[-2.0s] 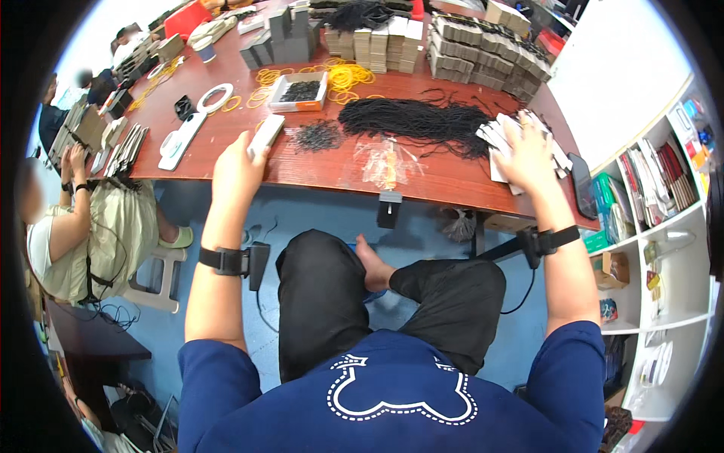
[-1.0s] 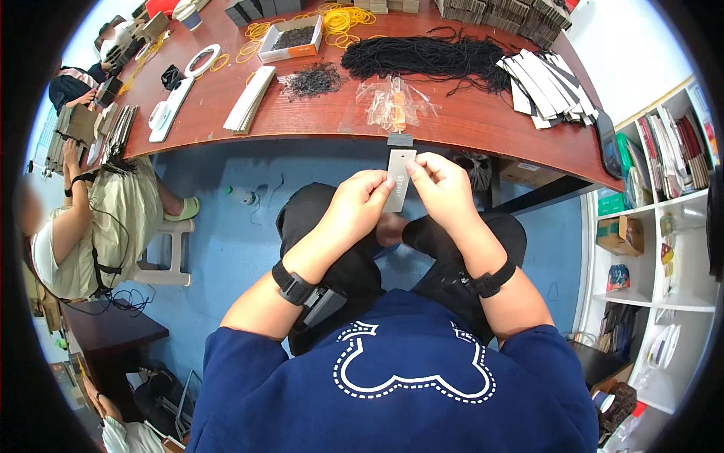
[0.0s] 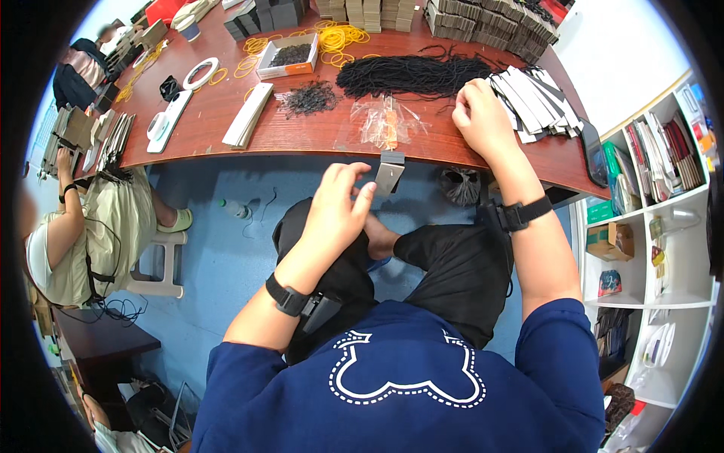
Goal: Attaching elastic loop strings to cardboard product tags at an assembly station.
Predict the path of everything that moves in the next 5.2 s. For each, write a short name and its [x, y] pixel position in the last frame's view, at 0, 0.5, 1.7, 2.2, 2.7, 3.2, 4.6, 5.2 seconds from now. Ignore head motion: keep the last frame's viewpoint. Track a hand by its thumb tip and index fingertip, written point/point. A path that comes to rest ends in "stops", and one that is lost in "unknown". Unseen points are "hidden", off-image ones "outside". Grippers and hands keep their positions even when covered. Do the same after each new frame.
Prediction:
black elastic string: hidden [462, 192] [407, 213] [411, 221] [412, 216] [414, 218] [414, 223] [407, 220]
left hand: [370, 187]/[369, 176] [428, 189]/[439, 195] [403, 214]/[410, 214] [407, 219]/[413, 215] [407, 220]/[409, 214] [297, 103]/[298, 98] [293, 108]/[297, 100] [393, 228]/[399, 204]
right hand: [461, 105]/[463, 102] [459, 154]/[458, 149] [413, 219]/[410, 224] [412, 224]/[403, 223] [408, 223]/[399, 224] [416, 220]/[411, 219] [420, 219]/[415, 223] [410, 225]/[407, 224]

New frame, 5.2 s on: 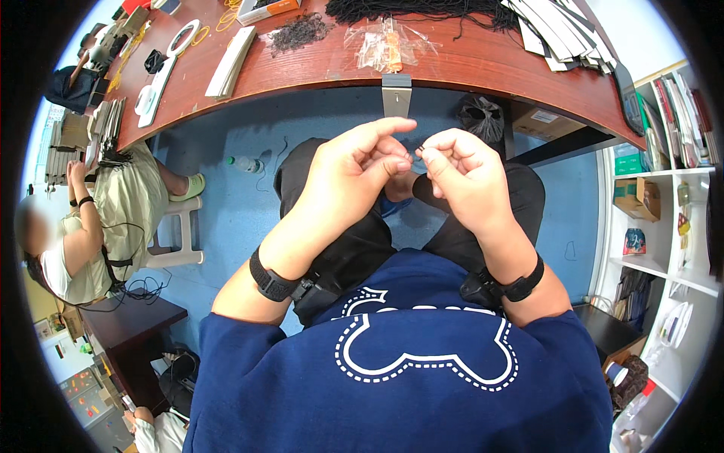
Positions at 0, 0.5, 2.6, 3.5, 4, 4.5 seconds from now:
black elastic string: [420, 153] [421, 150] [411, 159] [405, 192] [406, 161] [403, 154]
left hand: [404, 163]/[409, 135] [407, 168]/[403, 168] [401, 154]/[404, 158] [404, 195]/[398, 198] [408, 171]/[405, 170] [403, 162]/[403, 160]
right hand: [423, 159]/[420, 158] [424, 153]/[422, 155] [422, 164]/[424, 166] [410, 185]/[409, 183] [419, 166]/[421, 161] [425, 172]/[415, 163]

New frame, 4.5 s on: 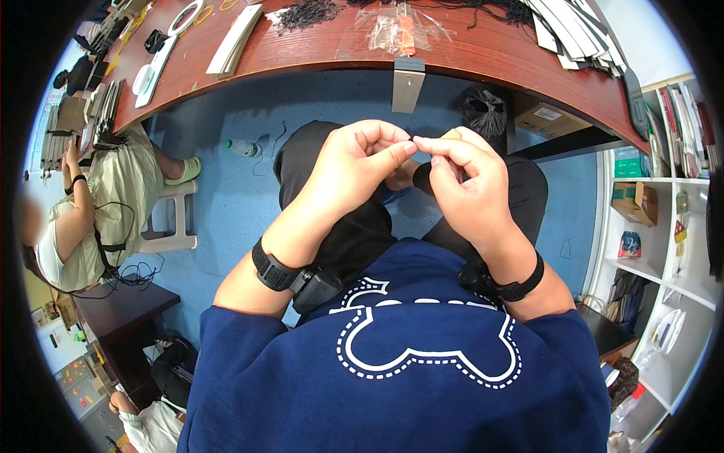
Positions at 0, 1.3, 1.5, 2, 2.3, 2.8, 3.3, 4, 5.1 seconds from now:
gray-white cardboard tag: [406, 92] [406, 92] [406, 92] [406, 92] [406, 92] [406, 92] [406, 92] [405, 96] [414, 126]
black elastic string: [412, 140] [425, 152] [416, 153] [414, 162] [413, 188] [418, 147] [409, 137] [412, 98] [420, 132]
left hand: [411, 148]/[410, 146] [412, 154]/[417, 144] [405, 146]/[407, 148] [406, 148]/[410, 150] [403, 145]/[413, 146] [392, 143]/[396, 146] [406, 160]/[405, 167] [396, 118]/[394, 74] [409, 115]/[410, 111]
right hand: [434, 159]/[424, 150] [422, 156]/[418, 151] [427, 157]/[420, 157] [420, 164]/[423, 160] [417, 164]/[414, 159] [449, 142]/[433, 150] [411, 105]/[402, 105] [416, 113]/[420, 84] [428, 107]/[424, 126]

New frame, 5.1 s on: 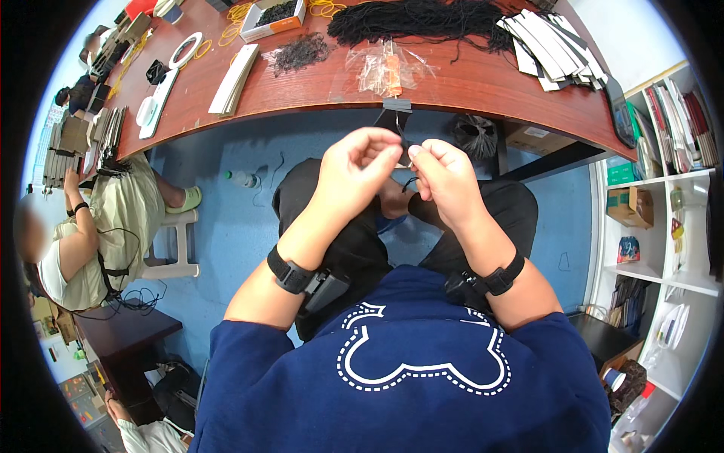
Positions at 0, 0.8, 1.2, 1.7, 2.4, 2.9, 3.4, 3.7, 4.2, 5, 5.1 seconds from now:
gray-white cardboard tag: [403, 165] [413, 216] [418, 238] [480, 150] [544, 45] [567, 67] stops
gray-white cardboard tag: [231, 78] [231, 78] [231, 78] [231, 78] [231, 55] [395, 152] [395, 149] [395, 142] [393, 132] stops
black elastic string: [408, 170] [420, 192] [417, 194] hidden hidden hidden hidden hidden hidden hidden hidden
black elastic string: hidden hidden hidden hidden hidden hidden hidden hidden [471, 134] [452, 162] [430, 181]
left hand: [398, 154]/[398, 151] [408, 203]/[419, 186] [405, 198]/[403, 197] [351, 141]/[353, 143] [230, 79]/[212, 61] [390, 154]/[398, 156] [392, 149]/[396, 156] [386, 145]/[382, 147] [430, 137]/[449, 140] [345, 117]/[353, 113] [388, 158]/[396, 151]
right hand: [415, 146]/[412, 164] [412, 192]/[418, 185] [408, 188]/[405, 204] [433, 194]/[446, 185] [536, 47]/[547, 35] [399, 144]/[402, 148] [405, 135]/[411, 138] [460, 61]/[460, 58] [472, 97]/[468, 100] [521, 174]/[516, 157] [490, 178]/[484, 154]

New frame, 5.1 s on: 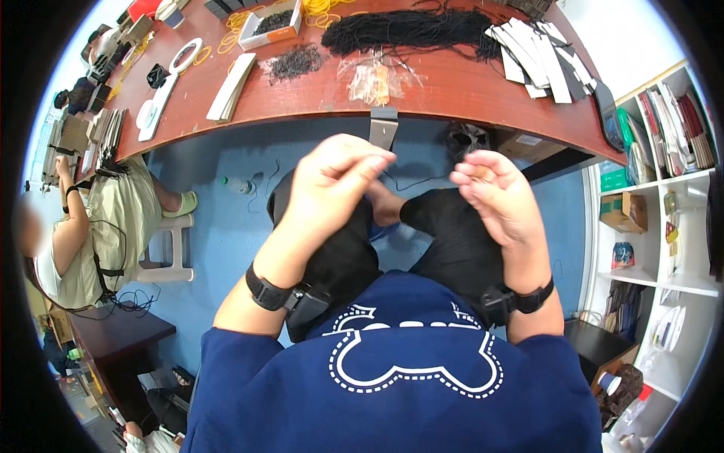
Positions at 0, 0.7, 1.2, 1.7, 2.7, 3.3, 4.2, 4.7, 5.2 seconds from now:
black elastic string: [416, 182] [396, 207] [387, 248] [365, 200] [366, 183] [377, 194] [395, 155] [391, 163] [404, 158]
left hand: [376, 160]/[384, 153] [391, 191]/[398, 175] [371, 255]/[383, 243] [357, 197]/[360, 189] [353, 177]/[351, 178] [262, 64]/[267, 58] [375, 159]/[363, 140] [381, 176]/[374, 155] [379, 170]/[378, 169]
right hand: [476, 180]/[471, 157] [437, 185]/[402, 168] [420, 249]/[385, 215] [389, 179]/[372, 170] [368, 185]/[366, 188] [381, 193]/[384, 190] [397, 161]/[398, 159] [392, 170]/[392, 164] [403, 164]/[402, 163]

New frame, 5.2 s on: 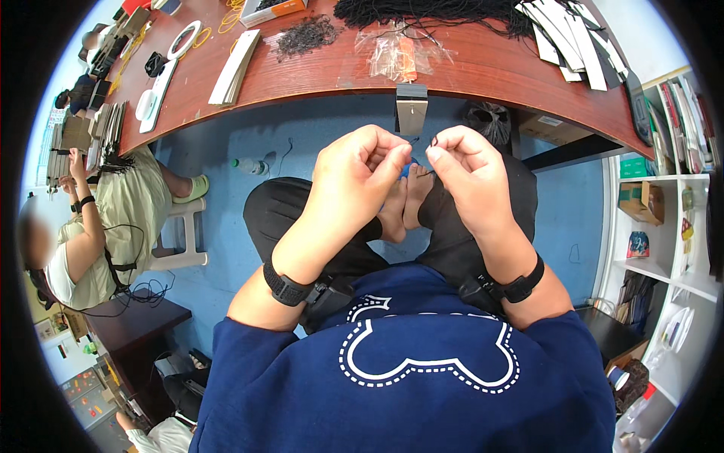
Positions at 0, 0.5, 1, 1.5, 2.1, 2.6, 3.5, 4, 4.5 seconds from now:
black elastic string: [433, 143] [423, 150] [421, 146] [420, 156] [417, 144] [416, 161] [404, 192] [405, 164] [399, 155]
left hand: [404, 155]/[403, 153] [406, 157]/[402, 152] [401, 157]/[398, 154] [408, 151]/[412, 150] [414, 150]/[421, 137] [400, 151]/[400, 149] [403, 189]/[398, 198] [402, 172]/[400, 169] [397, 163]/[396, 158]
right hand: [432, 150]/[430, 148] [424, 158]/[424, 161] [421, 155]/[422, 154] [423, 162]/[419, 158] [426, 153]/[420, 148] [421, 166]/[422, 169] [411, 188]/[410, 186] [412, 170]/[417, 166] [422, 173]/[409, 161]

